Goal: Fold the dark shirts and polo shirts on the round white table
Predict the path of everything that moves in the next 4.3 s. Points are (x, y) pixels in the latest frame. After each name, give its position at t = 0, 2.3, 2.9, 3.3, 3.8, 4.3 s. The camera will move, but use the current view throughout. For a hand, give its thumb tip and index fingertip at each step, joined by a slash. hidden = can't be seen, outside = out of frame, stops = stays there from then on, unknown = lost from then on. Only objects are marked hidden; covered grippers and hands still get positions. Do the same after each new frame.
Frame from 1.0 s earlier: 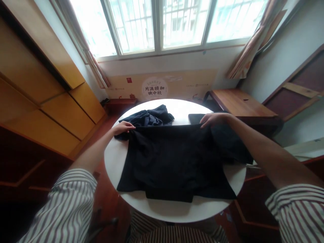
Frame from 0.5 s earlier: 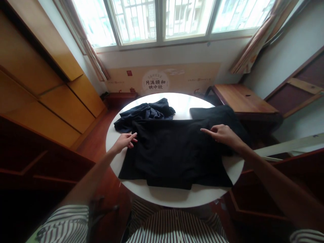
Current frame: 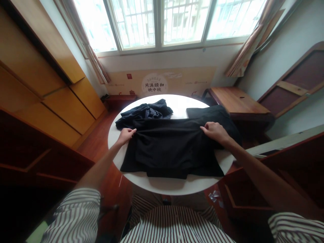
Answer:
black polo shirt: (171, 146) (191, 147) (194, 149) (191, 148) (192, 148) (193, 151)
left hand: (136, 129)/(134, 133) (185, 174)/(192, 163) (177, 134)/(177, 136) (172, 122)/(171, 121) (174, 123)/(173, 123) (179, 174)/(182, 167)
right hand: (200, 126)/(204, 130) (197, 121)/(195, 119) (207, 153)/(218, 133) (211, 162)/(217, 144) (217, 161)/(218, 155) (182, 120)/(182, 121)

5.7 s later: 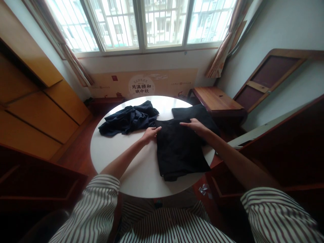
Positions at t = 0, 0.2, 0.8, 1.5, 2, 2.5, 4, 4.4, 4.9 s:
black polo shirt: (179, 148) (176, 147) (153, 138) (155, 141) (155, 141) (156, 143) (158, 155) stops
left hand: (162, 128)/(160, 129) (157, 125)/(156, 124) (148, 166)/(151, 157) (156, 158)/(162, 151) (136, 167)/(148, 163) (138, 161)/(148, 160) (150, 125)/(150, 123) (146, 123)/(145, 123) (146, 122)/(145, 123)
right hand: (179, 123)/(184, 122) (177, 121)/(178, 116) (161, 150)/(159, 144) (175, 164)/(167, 161) (185, 158)/(172, 156) (181, 158)/(174, 157) (163, 129)/(166, 124) (164, 120)/(165, 122) (163, 134)/(166, 122)

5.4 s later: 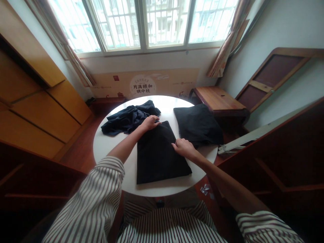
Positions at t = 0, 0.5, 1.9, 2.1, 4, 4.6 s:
black polo shirt: (159, 154) (160, 155) (160, 149) (160, 149) (203, 130) (198, 129)
left hand: (160, 123)/(159, 120) (165, 124)/(165, 122) (149, 125)/(151, 120) (147, 124)/(148, 119) (195, 140)/(186, 131) (194, 144)/(182, 134)
right hand: (173, 144)/(176, 146) (176, 152)/(179, 158) (162, 209)/(151, 181) (167, 166)/(162, 158) (206, 123)/(205, 117) (182, 114)/(186, 111)

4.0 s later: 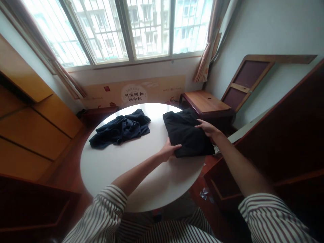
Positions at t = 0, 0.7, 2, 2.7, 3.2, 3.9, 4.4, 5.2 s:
black polo shirt: (188, 135) (182, 134) (170, 130) stops
navy short-sleeved button shirt: (122, 130) (122, 130) (122, 130) (118, 128) (135, 137) (138, 142) (123, 120) (136, 143)
left hand: (184, 145)/(176, 136) (183, 149)/(172, 140) (132, 137)/(130, 136) (92, 118)/(97, 119) (107, 129)/(110, 128) (138, 150)/(139, 152) (73, 111)/(78, 116) (126, 180)/(129, 167)
right hand: (193, 127)/(192, 121) (171, 119)/(175, 117) (163, 123)/(164, 118) (137, 111)/(136, 114) (147, 110)/(145, 114) (150, 134)/(152, 134) unknown

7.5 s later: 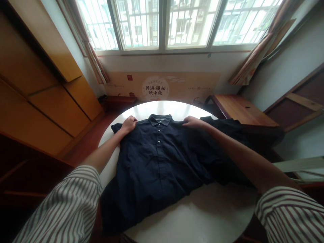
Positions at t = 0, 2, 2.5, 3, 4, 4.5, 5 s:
navy short-sleeved button shirt: (159, 162) (149, 140) (153, 161) (157, 154) (158, 165) (159, 162) (160, 161)
left hand: (137, 122)/(138, 122) (107, 157)/(111, 150) (111, 187)/(112, 190) (100, 180)/(102, 187) (124, 140)/(125, 142) (153, 126)/(149, 120) (140, 114)/(138, 112)
right hand: (182, 125)/(184, 125) (188, 132)/(192, 129) (187, 174)/(194, 144) (207, 164)/(201, 146) (192, 127)/(193, 127) (178, 116)/(179, 114) (181, 116)/(185, 112)

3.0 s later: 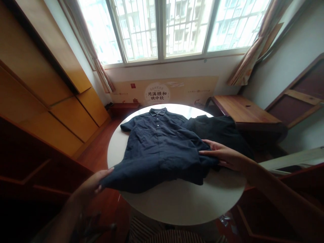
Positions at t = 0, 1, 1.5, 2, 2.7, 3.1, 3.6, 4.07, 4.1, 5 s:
navy short-sleeved button shirt: (159, 148) (160, 158) (162, 158) (163, 157) (162, 154) (161, 152) stops
left hand: (113, 168)/(114, 175) (131, 137)/(132, 139) (155, 126)/(152, 122) (143, 117)/(142, 115) (135, 114)/(133, 115) (129, 118)/(127, 121) (132, 131)/(132, 131) (126, 192)/(133, 186) (125, 191)/(133, 186) (143, 194)/(153, 191)
right hand: (199, 151)/(196, 139) (188, 123)/(189, 124) (177, 116)/(179, 115) (180, 116)/(184, 113) (188, 109)/(192, 110) (191, 107)/(194, 106) (191, 127)/(193, 127) (213, 195)/(199, 185) (212, 193)/(199, 184) (203, 192)/(190, 186)

